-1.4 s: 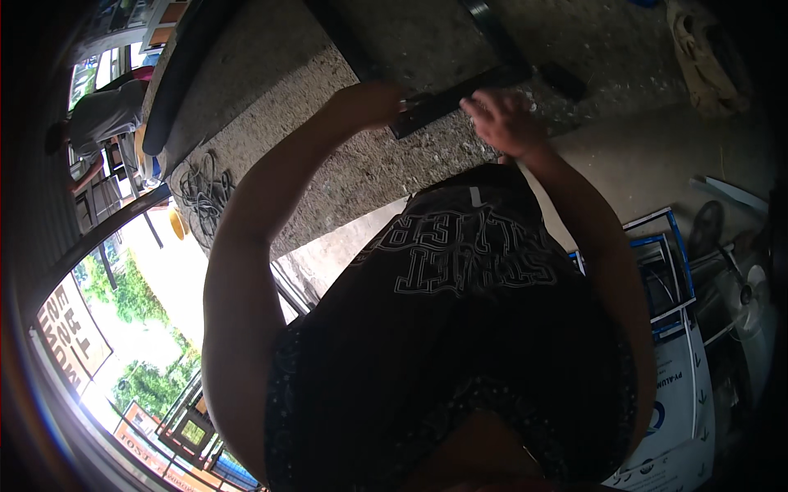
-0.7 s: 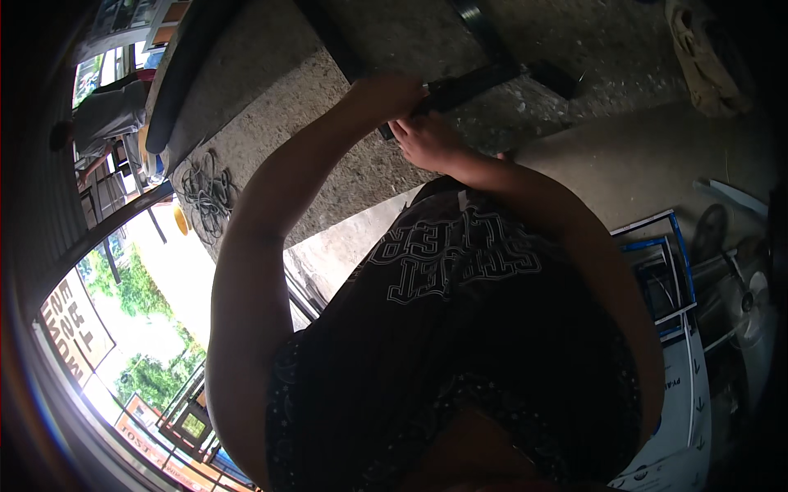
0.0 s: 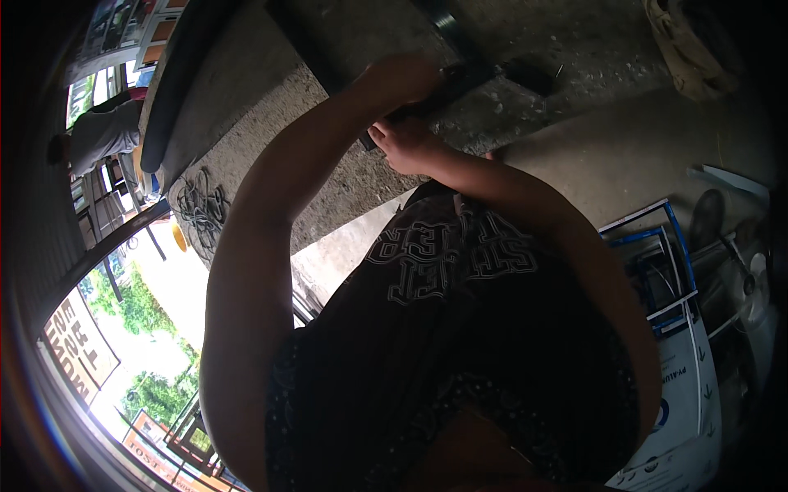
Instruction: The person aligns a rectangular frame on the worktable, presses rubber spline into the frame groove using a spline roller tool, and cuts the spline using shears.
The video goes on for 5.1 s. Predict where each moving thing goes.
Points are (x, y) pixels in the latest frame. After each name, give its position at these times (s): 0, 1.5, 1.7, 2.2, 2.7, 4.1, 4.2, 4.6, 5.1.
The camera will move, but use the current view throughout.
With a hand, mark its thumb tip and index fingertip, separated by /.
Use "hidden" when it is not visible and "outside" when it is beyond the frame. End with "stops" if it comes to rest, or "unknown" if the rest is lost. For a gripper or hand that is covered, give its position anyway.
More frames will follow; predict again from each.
metal-handled spline roller: (446, 73) (354, 127) (356, 135) (437, 77) (451, 79) (407, 86) (401, 86) (416, 91) (415, 89)
left hand: (439, 81)/(423, 80) (357, 135)/(353, 138) (360, 151)/(364, 158) (442, 87)/(441, 92) (457, 91)/(450, 96) (424, 113)/(411, 106) (414, 121)/(402, 115) (427, 106)/(411, 103) (426, 102)/(408, 97)
right hand: (390, 154)/(373, 125) (453, 104)/(446, 80) (454, 110)/(446, 82) (451, 137)/(446, 102) (451, 143)/(455, 125) (468, 76)/(462, 70) (465, 72)/(454, 64) (465, 72)/(467, 68) (467, 67)/(465, 66)

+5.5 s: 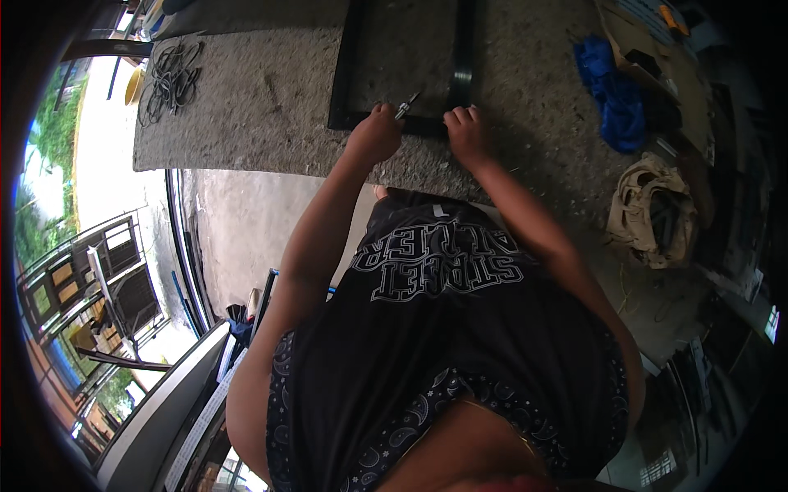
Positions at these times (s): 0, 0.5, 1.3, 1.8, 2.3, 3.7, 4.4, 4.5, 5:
metal-handled spline roller: (404, 109) (401, 103) (400, 100) (405, 98) (414, 89) (359, 100) (368, 99) stops
left hand: (400, 122)/(390, 111) (398, 118)/(388, 112) (396, 112)/(388, 112) (401, 113)/(397, 113) (408, 116)/(409, 117) (355, 114)/(345, 105) (362, 113)/(351, 106) stops
right hand: (452, 123)/(449, 120) (450, 122)/(448, 117) (424, 130)/(429, 113) (406, 138)/(408, 120) (404, 130)/(408, 118) (437, 115)/(439, 114) (435, 125)/(438, 115) (426, 133)/(434, 114) (425, 137)/(432, 117)

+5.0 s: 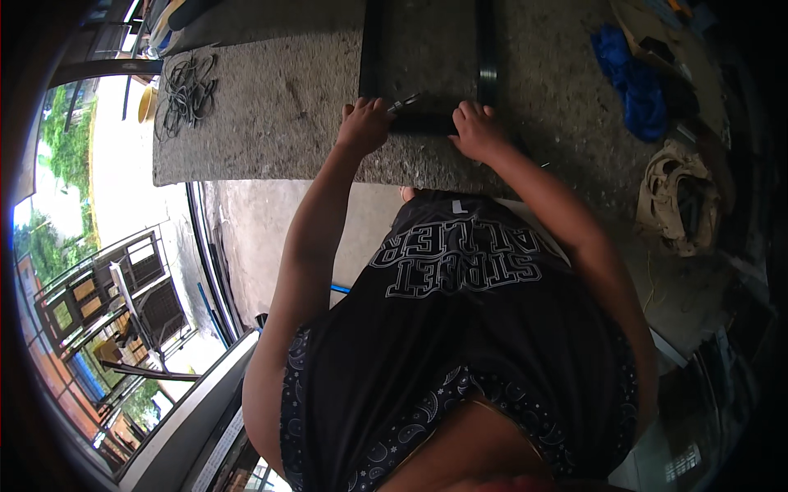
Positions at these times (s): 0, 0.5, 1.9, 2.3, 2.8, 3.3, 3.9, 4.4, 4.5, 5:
metal-handled spline roller: (398, 106) (397, 105) (388, 94) (393, 94) (354, 111) (388, 104) (444, 105) (461, 110) (458, 108) (446, 111)
left hand: (390, 118)/(380, 108) (388, 117)/(380, 109) (385, 108)/(380, 105) (388, 104)/(381, 99) (349, 112)/(347, 107) (379, 109)/(379, 101) (430, 105)/(432, 98) (449, 111)/(447, 103) (446, 110)/(442, 102) (434, 117)/(425, 118)
right hand: (454, 137)/(459, 117) (448, 140)/(455, 118) (396, 139)/(402, 113) (397, 138)/(405, 112) (403, 138)/(409, 109) (393, 138)/(405, 116) (371, 138)/(386, 118) (370, 136)/(384, 118) (368, 136)/(382, 116) (365, 130)/(370, 120)

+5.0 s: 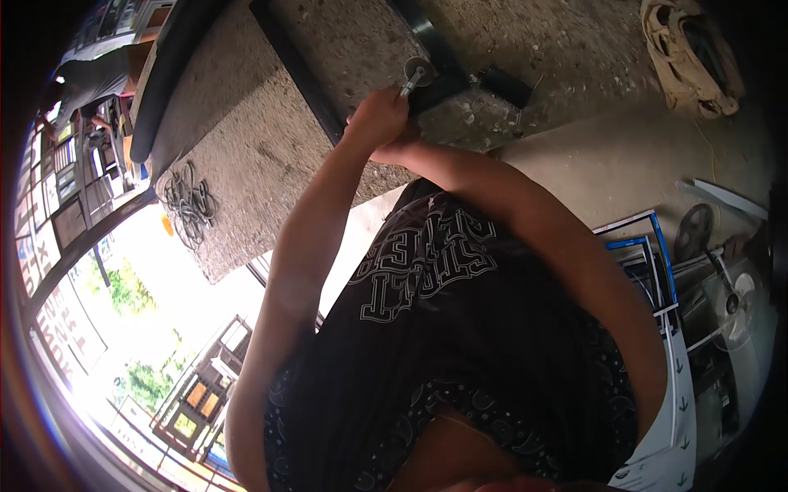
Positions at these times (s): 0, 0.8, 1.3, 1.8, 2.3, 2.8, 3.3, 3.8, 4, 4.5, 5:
metal-handled spline roller: (411, 82) (415, 85) (412, 72) (401, 49) (387, 28) (374, 3) outside outside outside hidden hidden
left hand: (402, 96)/(397, 101) (409, 100)/(404, 101) (408, 85)/(402, 90) (401, 63)/(395, 71) (387, 39)/(380, 47) (376, 13)/(369, 21) outside/(352, 3) outside outside outside outside
right hand: (351, 143)/(351, 130) (361, 136)/(359, 126) (365, 138)/(363, 125) (373, 147)/(364, 124) (373, 145)/(367, 121) (376, 146)/(370, 122) (376, 149)/(373, 126) (377, 151)/(373, 131) (379, 149)/(376, 129) (374, 148)/(372, 127) (372, 147)/(370, 124)

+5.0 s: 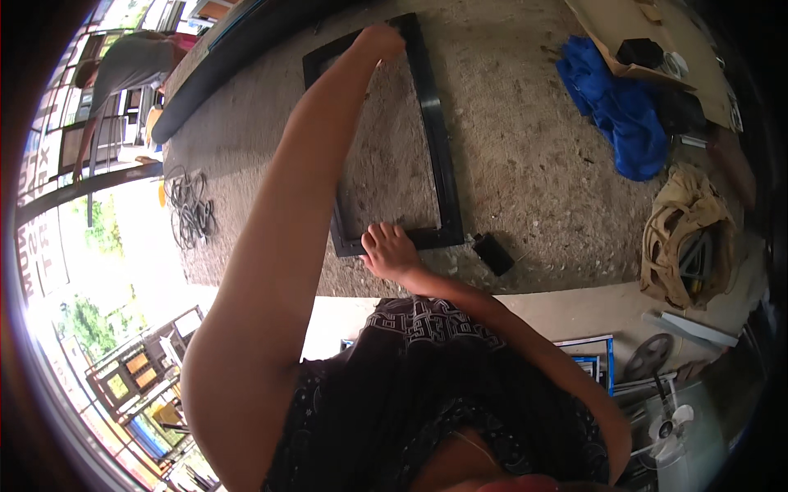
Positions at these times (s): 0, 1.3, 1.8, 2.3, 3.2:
metal-handled spline roller: hidden (423, 158) (432, 207) (425, 220) (309, 249)
left hand: (379, 58)/(378, 60) (414, 195)/(405, 196) (424, 231)/(411, 228) (418, 237)/(408, 232) (316, 268)/(307, 251)
right hand: (365, 255)/(369, 237) (365, 249)/(364, 226) (364, 249)/(370, 230) (361, 250)/(365, 229) (382, 241)/(377, 224)

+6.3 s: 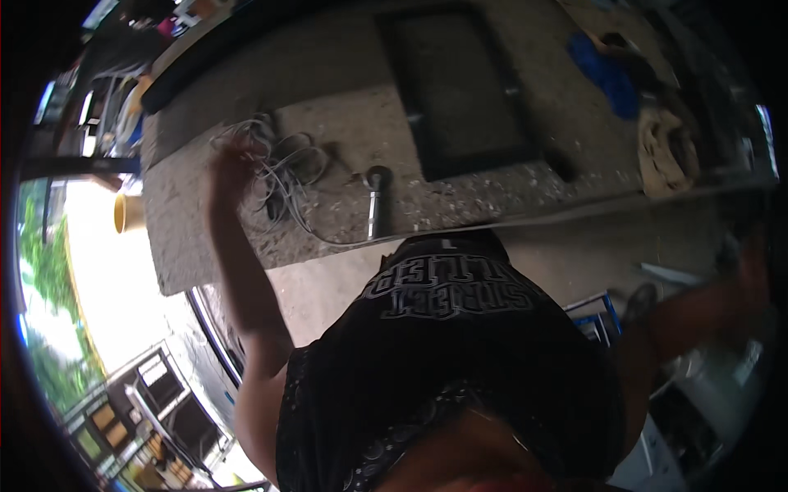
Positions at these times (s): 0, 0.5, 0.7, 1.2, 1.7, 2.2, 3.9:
tangled grey rubber spline cord: (273, 175) (305, 173) (313, 163) (311, 161) (284, 169) (286, 184) (273, 172)
left hand: (227, 144)/(247, 142) (526, 242)/(524, 232) (469, 216)/(464, 222) (403, 142)/(402, 146) (417, 213)/(407, 214) (430, 217)/(420, 212) (431, 218)/(423, 214)

